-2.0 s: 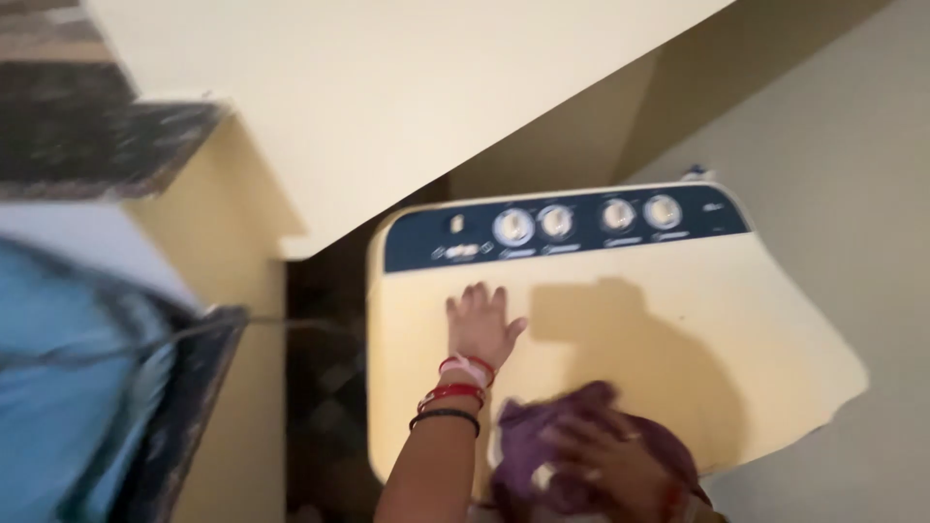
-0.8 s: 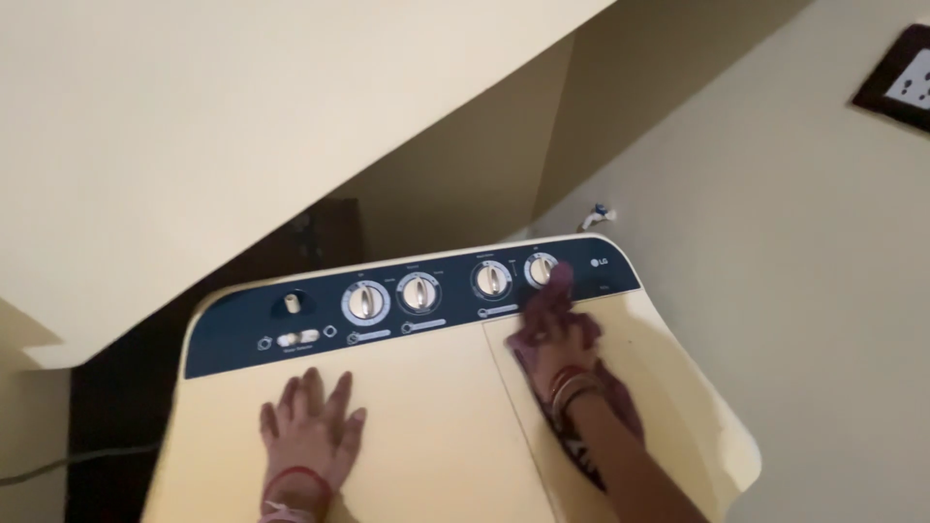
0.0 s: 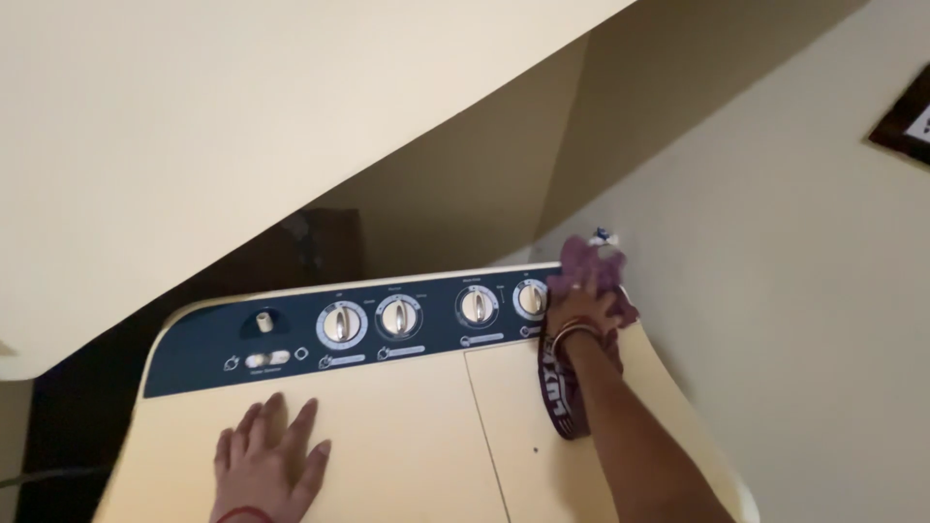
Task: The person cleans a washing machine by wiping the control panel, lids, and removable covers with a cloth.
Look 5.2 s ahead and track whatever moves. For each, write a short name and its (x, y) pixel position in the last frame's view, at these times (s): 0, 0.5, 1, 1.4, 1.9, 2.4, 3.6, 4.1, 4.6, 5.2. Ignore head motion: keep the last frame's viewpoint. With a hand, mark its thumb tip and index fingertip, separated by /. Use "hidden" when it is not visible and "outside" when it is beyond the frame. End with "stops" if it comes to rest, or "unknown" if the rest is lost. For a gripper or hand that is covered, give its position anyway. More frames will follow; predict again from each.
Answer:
purple cloth with lettered waistband: (581, 312) (687, 474) outside outside (463, 427) (299, 435) (499, 458) (566, 346) (572, 428) (563, 366)
left hand: (322, 452)/(310, 403) (322, 446)/(305, 399) (358, 452)/(336, 408) outside/(271, 464) outside/(222, 495) outside/(122, 420) outside/(252, 483) outside/(258, 491) (287, 488)/(278, 462) (280, 489)/(278, 471)
right hand: (557, 295)/(580, 278) (669, 402)/(695, 412) outside outside (422, 450)/(474, 381) (216, 458)/(205, 400) (445, 470)/(473, 432) (522, 363)/(566, 332) (597, 341)/(589, 328) (488, 344)/(468, 336)

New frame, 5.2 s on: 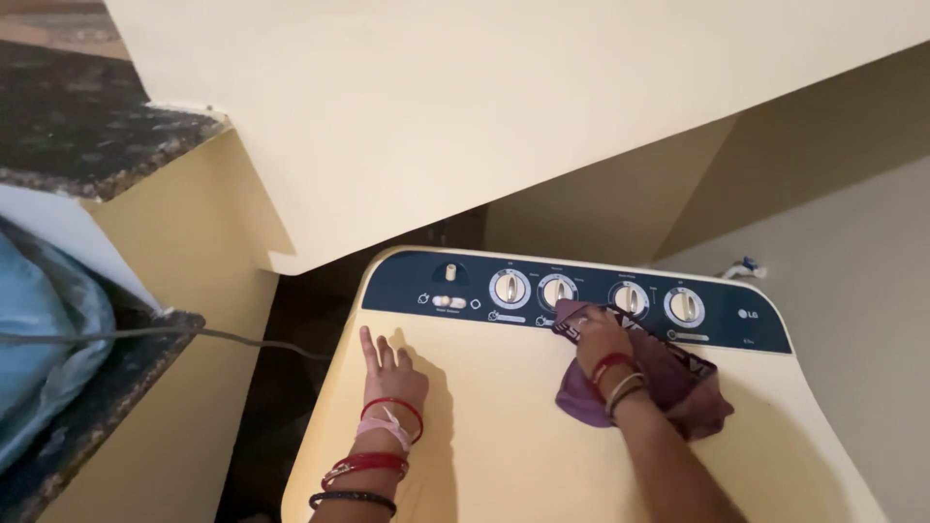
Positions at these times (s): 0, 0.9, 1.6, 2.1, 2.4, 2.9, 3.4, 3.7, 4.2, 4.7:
purple cloth with lettered waistband: (647, 375) (602, 326) (450, 354) (447, 493) outside outside outside (729, 474) (586, 240) (630, 296)
cream plastic washing machine lid: (480, 436) (480, 436) (480, 436) (480, 436) (480, 436) (480, 436) (461, 428) (447, 358) (532, 338) (529, 322)
left hand: (403, 398)/(400, 385) (414, 391)/(411, 381) (410, 438)/(344, 342) (359, 427)/(312, 366) outside/(457, 440) outside/(494, 519) (482, 466)/(507, 423) (440, 320)/(465, 302) (395, 297)/(428, 219) (390, 324)/(419, 251)
right hand: (579, 338)/(562, 327) (585, 286)/(586, 269) (393, 339)/(400, 318) outside/(353, 474) outside/(557, 476) (586, 520)/(620, 475) outside/(825, 511) (852, 445)/(858, 428) (549, 176)/(572, 130) (611, 247)/(647, 214)

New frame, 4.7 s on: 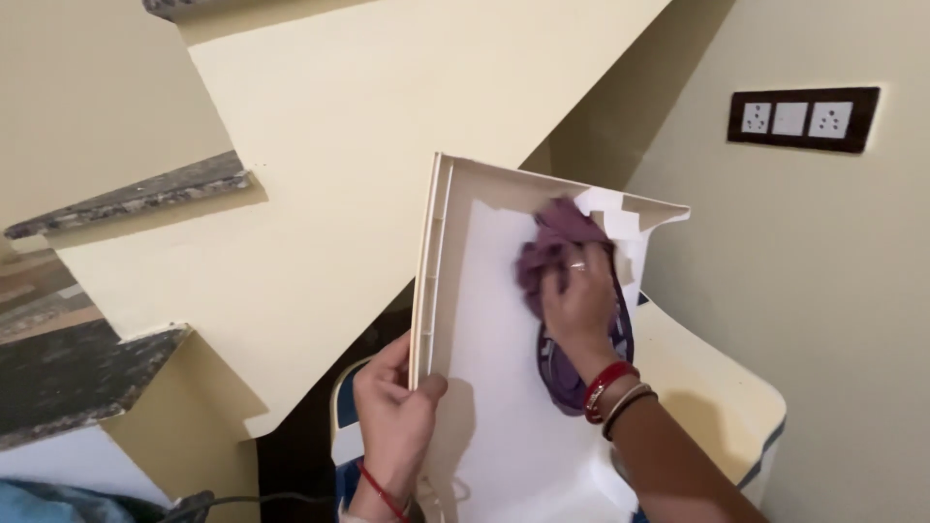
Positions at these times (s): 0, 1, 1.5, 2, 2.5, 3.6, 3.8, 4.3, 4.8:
purple cloth with lettered waistband: (574, 291) (641, 284) (726, 213) (722, 211) (621, 305) (660, 291) (726, 283) (686, 307) (710, 351)
cream plastic washing machine lid: (523, 341) (509, 323) (581, 291) (642, 297) (648, 318) (625, 329) (618, 321) (617, 336) (620, 329)
left hand: (437, 382)/(431, 326) (438, 409)/(425, 363) (464, 356)/(436, 311) (616, 257)/(558, 205) (568, 243)/(548, 241) (562, 263)/(539, 268) (561, 264)/(536, 266) (573, 285)/(538, 283) (567, 286)/(534, 282)
right hand: (546, 267)/(555, 238) (633, 247)/(690, 230) (719, 156)/(723, 149) (654, 195)/(644, 168) (580, 286)/(580, 256) (633, 265)/(641, 248) (713, 235)/(715, 235) (666, 259)/(679, 253) (663, 332)/(686, 336)

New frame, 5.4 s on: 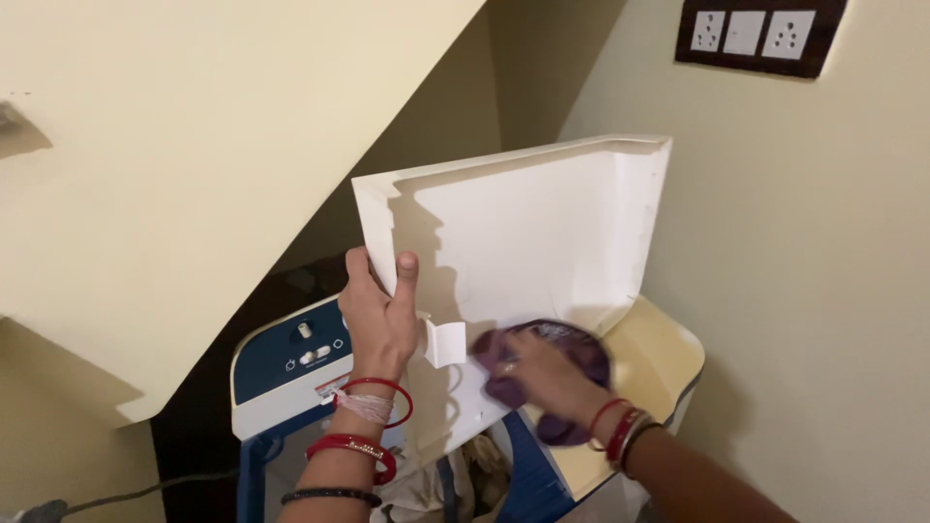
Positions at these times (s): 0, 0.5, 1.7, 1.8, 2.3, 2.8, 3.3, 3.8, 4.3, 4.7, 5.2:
purple cloth with lettered waistband: (549, 370) (576, 396) (608, 395) (618, 374) (468, 258) (459, 260) (591, 279) (618, 280) (760, 189) (787, 103) (687, 133)
cream plastic washing machine lid: (509, 276) (509, 280) (508, 293) (503, 294) (505, 299) (488, 310) (484, 298) (493, 298) (536, 223) (553, 220) (555, 264)
left hand: (413, 252)/(385, 259) (414, 244)/(390, 251) (378, 270)/(363, 273) (378, 271)/(364, 272) (391, 260)/(370, 272) (380, 273)/(357, 278) (386, 286)/(358, 287) (378, 325)/(358, 308) (334, 259)/(278, 183) (549, 28)/outside (437, 85)/(464, 58)
right hand: (512, 390)/(494, 379) (514, 427)/(494, 409) (567, 351)/(555, 353) (596, 317)/(591, 313) (442, 303)/(429, 266) (448, 275)/(435, 264) (557, 268)/(563, 237) (606, 241)/(650, 222) (750, 135)/(798, 102) (654, 56)/outside (613, 88)/(625, 15)

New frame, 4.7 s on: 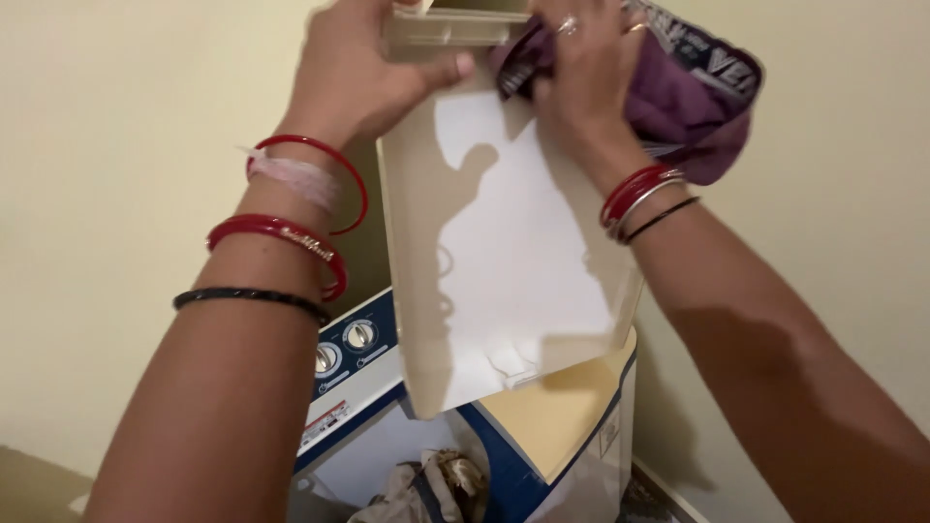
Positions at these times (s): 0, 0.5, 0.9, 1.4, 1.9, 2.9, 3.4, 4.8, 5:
purple cloth with lettered waistband: (654, 87) (593, 125) (485, 196) (539, 160) (496, 242) (509, 346) (548, 350) (547, 221) (512, 218)
cream plastic washing machine lid: (509, 211) (520, 252) (526, 267) (510, 261) (517, 250) (530, 228) (545, 214) (538, 226) (540, 221)
left hand: (468, 62)/outside (392, 128)/(409, 104) (374, 148)/(388, 123) (380, 164)/(392, 138) (383, 166)/(394, 140) (401, 163)/(409, 149) (422, 144)/(428, 135) (440, 139)/(420, 137) (436, 139)/(419, 135)
right hand: (552, 76)/(545, 21) (529, 105)/(522, 50) (467, 151)/(470, 124) (501, 118)/(511, 92) (447, 254)/(435, 229) (491, 355)/(469, 335) (528, 382)/(518, 379) (518, 162)/(537, 133) (464, 193)/(484, 137)

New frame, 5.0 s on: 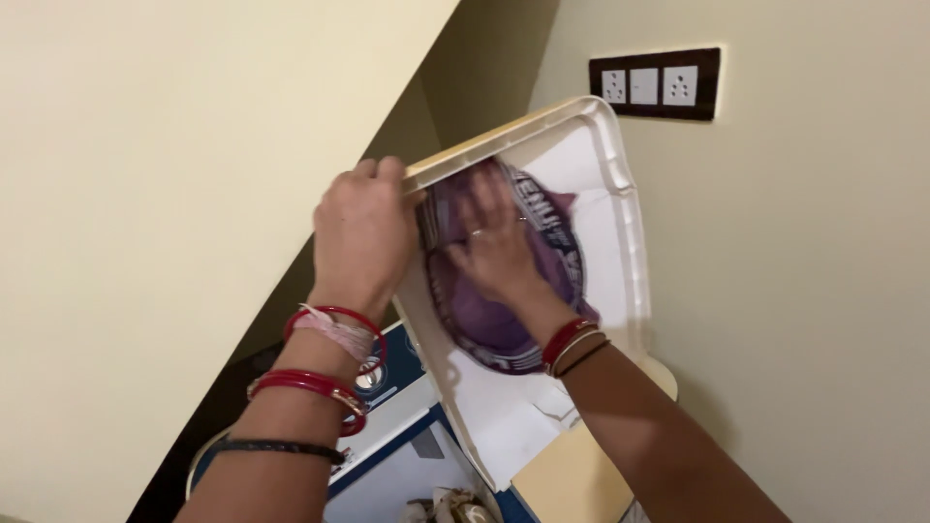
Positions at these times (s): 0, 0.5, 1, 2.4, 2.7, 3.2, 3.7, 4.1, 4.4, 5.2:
purple cloth with lettered waistband: (501, 269) (566, 352) (575, 347) (733, 229) (687, 230) (642, 257) (525, 345) (572, 322) (568, 338) (557, 336)
cream plastic washing machine lid: (523, 288) (506, 281) (491, 284) (511, 254) (519, 309) (524, 326) (533, 330) (523, 332) (522, 331) (535, 325)
left hand: (414, 193)/(395, 188) (410, 191)/(390, 193) (404, 195)/(382, 198) (339, 323)/(291, 280) (428, 281)/(371, 206) (440, 287)/(432, 279) (456, 287)/(452, 280) (461, 291)/(459, 278) (471, 279)/(469, 269) (467, 282)/(466, 272)
right hand: (452, 239)/(474, 183) (536, 277)/(551, 264) (588, 315)/(589, 281) (673, 156)/(679, 114) (604, 190)/(589, 157) (587, 234)/(565, 194) (520, 251)/(524, 229) (551, 233)/(562, 219) (544, 237)/(557, 223) (528, 234)/(545, 225)

